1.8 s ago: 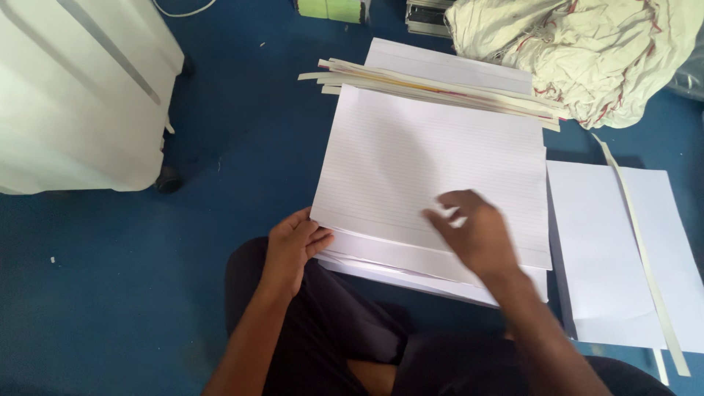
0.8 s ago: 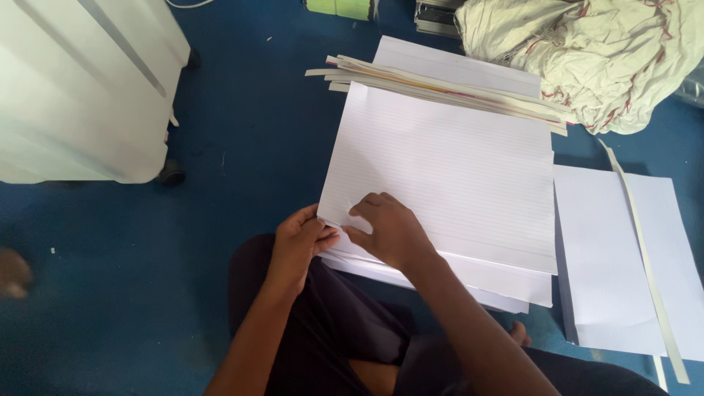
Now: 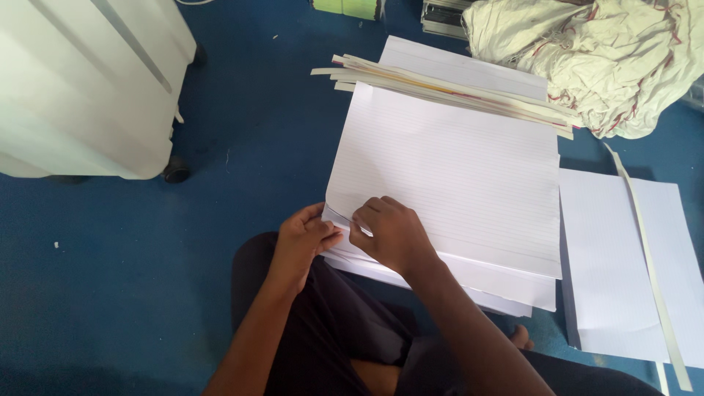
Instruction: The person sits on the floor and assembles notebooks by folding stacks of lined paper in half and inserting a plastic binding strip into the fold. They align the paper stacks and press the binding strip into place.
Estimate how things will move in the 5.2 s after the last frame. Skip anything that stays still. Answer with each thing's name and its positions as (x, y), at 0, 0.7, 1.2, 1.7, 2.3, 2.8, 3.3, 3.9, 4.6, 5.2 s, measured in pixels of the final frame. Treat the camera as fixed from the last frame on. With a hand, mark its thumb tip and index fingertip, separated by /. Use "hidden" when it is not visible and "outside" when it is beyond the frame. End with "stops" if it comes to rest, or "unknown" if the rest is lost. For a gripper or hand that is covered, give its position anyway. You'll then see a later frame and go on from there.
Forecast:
left hand: (330, 223)/(328, 207) (332, 219)/(328, 206) (331, 217)/(326, 205) (334, 209)/(328, 202) (340, 209)/(329, 202) (337, 206)/(331, 202) (339, 204)/(327, 194) (336, 207)/(344, 187) (336, 200)/(348, 195) (338, 186)/(348, 204)
right hand: (354, 227)/(360, 225) (349, 232)/(358, 218) (353, 228)/(359, 217) (356, 225)/(360, 218) (350, 228)/(359, 216) (352, 222)/(359, 223) (356, 220)/(364, 220) (382, 198)/(389, 203) (361, 214)/(366, 216) (330, 258)/(332, 240)

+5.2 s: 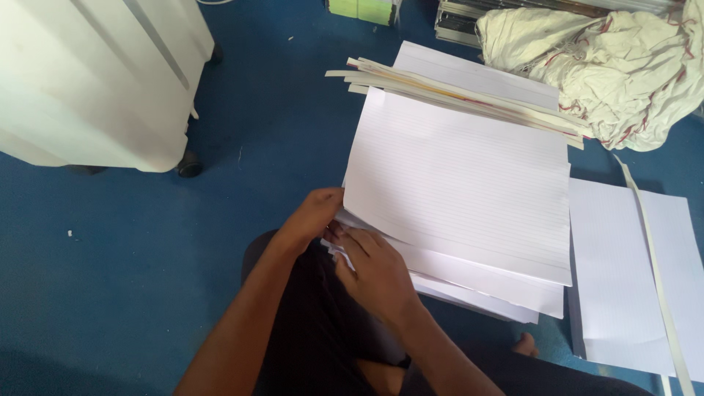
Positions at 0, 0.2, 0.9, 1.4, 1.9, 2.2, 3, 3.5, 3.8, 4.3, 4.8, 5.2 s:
left hand: (348, 186)/(356, 205) (343, 176)/(353, 205) (358, 181)/(362, 190) (354, 182)/(356, 187) (349, 179)/(348, 186) (351, 179)/(349, 185) (351, 174)/(351, 180) (350, 173)/(351, 178) (350, 171)/(349, 178) (349, 171)/(352, 177) (349, 172)/(347, 177) (349, 178)/(352, 188)
right hand: (338, 258)/(340, 239) (332, 260)/(342, 232) (340, 263)/(356, 230) (388, 278)/(421, 246) (434, 273)/(428, 247) (426, 259)/(421, 248) (415, 252)/(416, 242) (426, 260)/(421, 238) (427, 261)/(421, 238) (425, 258)/(429, 244) (492, 278)/(509, 277) (555, 258)/(536, 275)

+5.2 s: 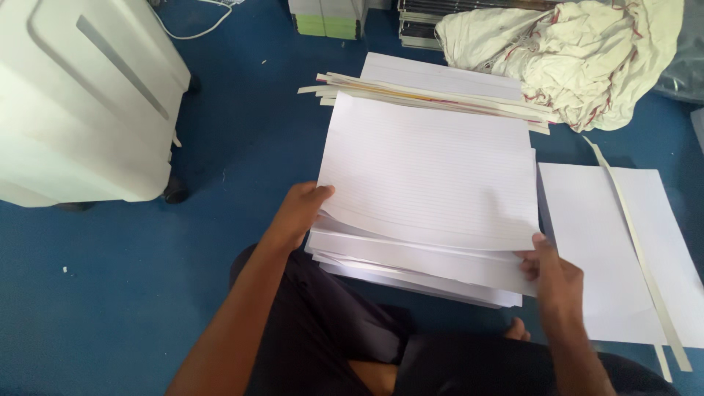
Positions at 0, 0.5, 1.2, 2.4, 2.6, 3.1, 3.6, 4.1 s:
left hand: (331, 187)/(337, 197) (327, 193)/(334, 195) (329, 195)/(321, 208) (322, 196)/(314, 208) (329, 198)/(316, 189) (340, 195)/(321, 170) (372, 244)/(382, 221) (373, 247)/(369, 234)
right hand: (539, 242)/(524, 261) (525, 251)/(529, 263) (521, 251)/(534, 268) (520, 226)/(521, 245) (520, 229)/(533, 233) (486, 232)/(513, 209) (441, 257)/(441, 240) (440, 254)/(441, 242)

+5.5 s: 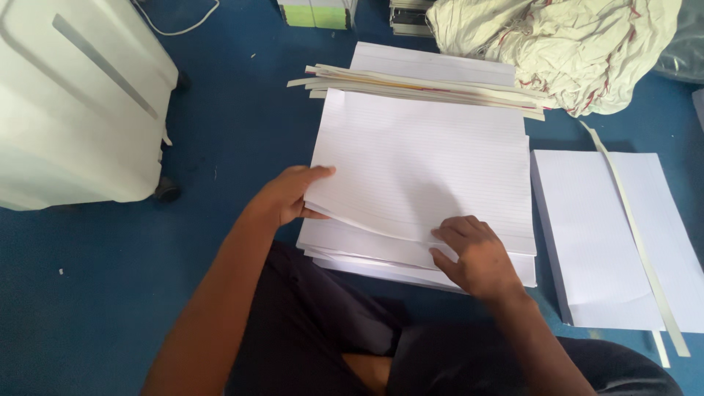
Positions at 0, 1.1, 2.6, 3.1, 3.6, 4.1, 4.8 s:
sheaf of white lined paper: (421, 169) (419, 168) (425, 178) (423, 179) (424, 177) (431, 174) (464, 108)
left hand: (333, 167)/(329, 179) (326, 186)/(322, 185) (337, 141)/(327, 156) (343, 150)/(321, 154) (347, 139)/(333, 150) (348, 129)/(345, 128) (346, 121)/(338, 99)
right hand: (435, 253)/(437, 235) (590, 255)/(522, 245) (517, 170)/(523, 192) (511, 158)/(536, 176) (508, 157)/(520, 172) (515, 154)/(517, 154) (562, 153)/(582, 134)

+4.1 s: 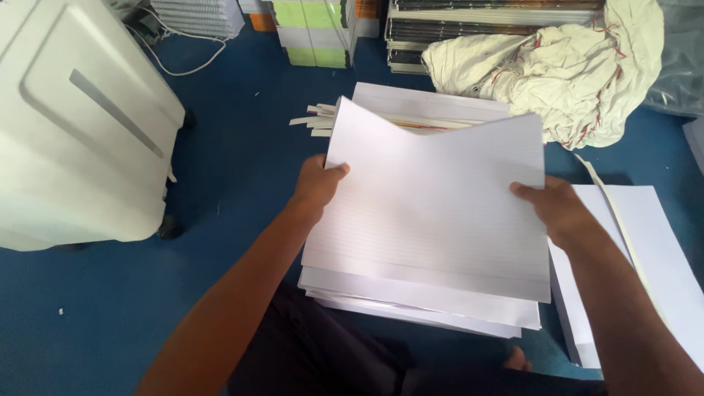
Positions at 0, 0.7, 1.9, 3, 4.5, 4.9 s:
sheaf of white lined paper: (431, 207) (461, 148) (464, 152) (459, 154) (449, 224) (453, 243)
left hand: (348, 165)/(346, 163) (347, 162)/(338, 140) (340, 170)/(331, 158) (342, 179)/(328, 165) (383, 280)/(379, 277) (427, 313)/(421, 309)
right hand: (513, 187)/(515, 186) (559, 191)/(577, 172) (560, 195)/(580, 175) (549, 202)/(565, 185) (498, 144)/(510, 112) (479, 156)/(479, 131)

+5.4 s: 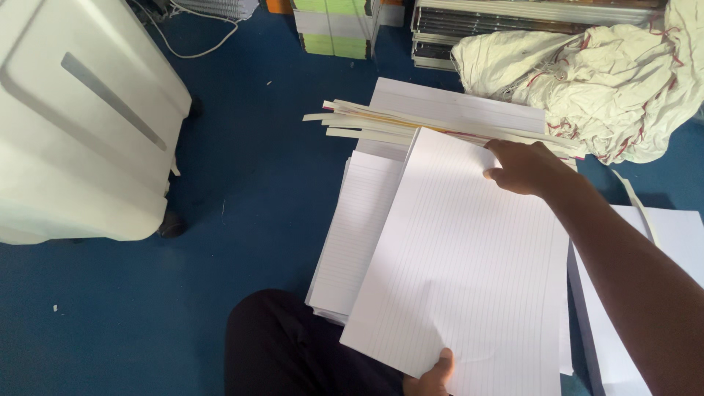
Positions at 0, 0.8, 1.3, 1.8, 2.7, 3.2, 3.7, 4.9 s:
left hand: (450, 351)/(448, 347) (438, 339)/(433, 331) (434, 331)/(437, 337) (445, 336)/(442, 338) (463, 345)/(473, 351) (461, 350)/(470, 359) (479, 230)/(480, 230) (460, 168)/(453, 158)
right hand: (488, 176)/(486, 145) (543, 274)/(551, 259) (538, 379)/outside (559, 334)/(576, 340) (613, 385)/(559, 354) (542, 380)/(549, 360) (531, 383)/(551, 373) outside

